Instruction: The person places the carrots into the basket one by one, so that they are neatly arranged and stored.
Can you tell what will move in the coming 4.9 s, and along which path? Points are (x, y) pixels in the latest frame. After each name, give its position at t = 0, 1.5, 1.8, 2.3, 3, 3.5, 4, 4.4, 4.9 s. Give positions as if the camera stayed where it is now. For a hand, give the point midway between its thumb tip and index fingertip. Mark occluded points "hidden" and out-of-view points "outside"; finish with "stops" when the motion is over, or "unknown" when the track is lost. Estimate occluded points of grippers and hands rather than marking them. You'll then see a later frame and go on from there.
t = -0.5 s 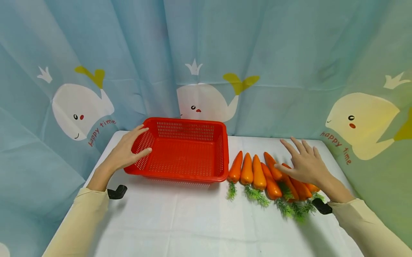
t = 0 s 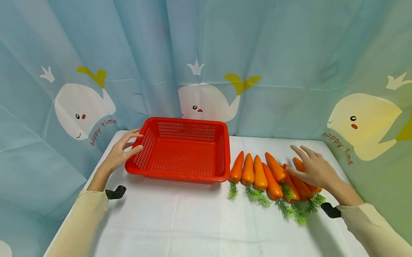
orange carrot with green leaves: (306, 174) (307, 176) (307, 175) (307, 175) (313, 162) (313, 147) (304, 141) (272, 129) (219, 127)
left hand: (150, 141) (145, 147) stops
right hand: (296, 158) (311, 171) (311, 172) (311, 172) (314, 158) (320, 143) (311, 137) (279, 126) (225, 124)

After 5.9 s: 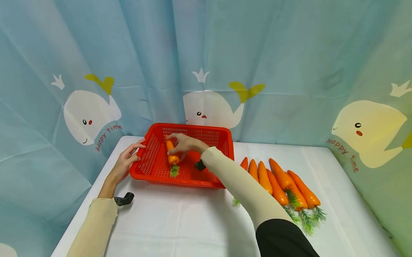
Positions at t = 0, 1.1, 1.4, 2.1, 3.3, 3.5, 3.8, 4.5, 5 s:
orange carrot with green leaves: (171, 152) (162, 157) (161, 158) (168, 156) stops
right hand: (175, 147) (167, 153) (166, 154) (175, 150) (229, 135) (241, 136) (261, 138) (295, 148) (305, 162)

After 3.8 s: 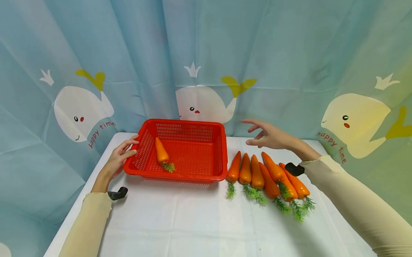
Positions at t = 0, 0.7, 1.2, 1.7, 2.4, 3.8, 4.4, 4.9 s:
orange carrot with green leaves: (295, 182) (295, 182) (295, 182) (295, 182) (293, 180) (299, 175) (302, 156) (303, 139)
right hand: (252, 132) (286, 142) (295, 155) (299, 169) (298, 176) (302, 170) (308, 152) (310, 134)

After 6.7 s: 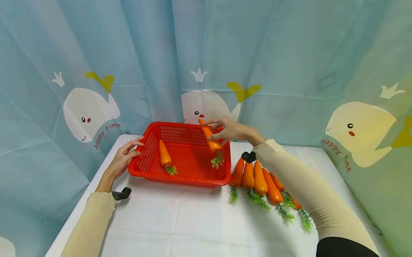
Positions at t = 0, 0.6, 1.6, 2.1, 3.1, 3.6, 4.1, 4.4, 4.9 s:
orange carrot with green leaves: (210, 136) (186, 143) (175, 154) (170, 156) stops
right hand: (213, 132) (189, 139) (178, 150) (174, 152) (175, 152) (182, 149) (207, 141) (230, 138) (268, 143)

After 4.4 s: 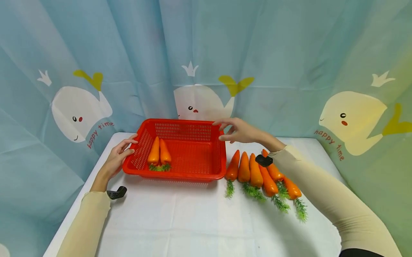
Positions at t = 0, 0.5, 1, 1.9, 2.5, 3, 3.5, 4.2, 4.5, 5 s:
orange carrot with green leaves: (290, 186) (290, 186) (290, 186) (290, 186) (289, 182) (289, 182) (289, 181) (288, 182) (288, 182) (293, 177)
right hand: (224, 133) (262, 136) (293, 145) (296, 171) (293, 176) (291, 176) (291, 176) (291, 176) (292, 177) (297, 172)

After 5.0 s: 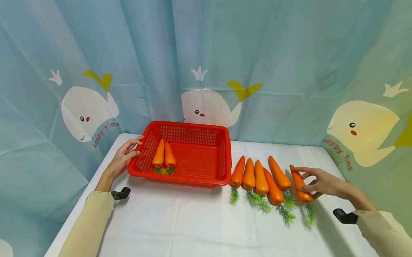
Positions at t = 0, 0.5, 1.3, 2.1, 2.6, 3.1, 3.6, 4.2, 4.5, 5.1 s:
orange carrot with green leaves: (301, 186) (312, 171) (313, 161) (276, 142) (244, 131) (210, 131) (189, 142) (181, 150) (179, 154) (176, 157)
right hand: (304, 180) (315, 165) (319, 156) (282, 138) (248, 128) (214, 128) (193, 137) (185, 146) (183, 150) (180, 152)

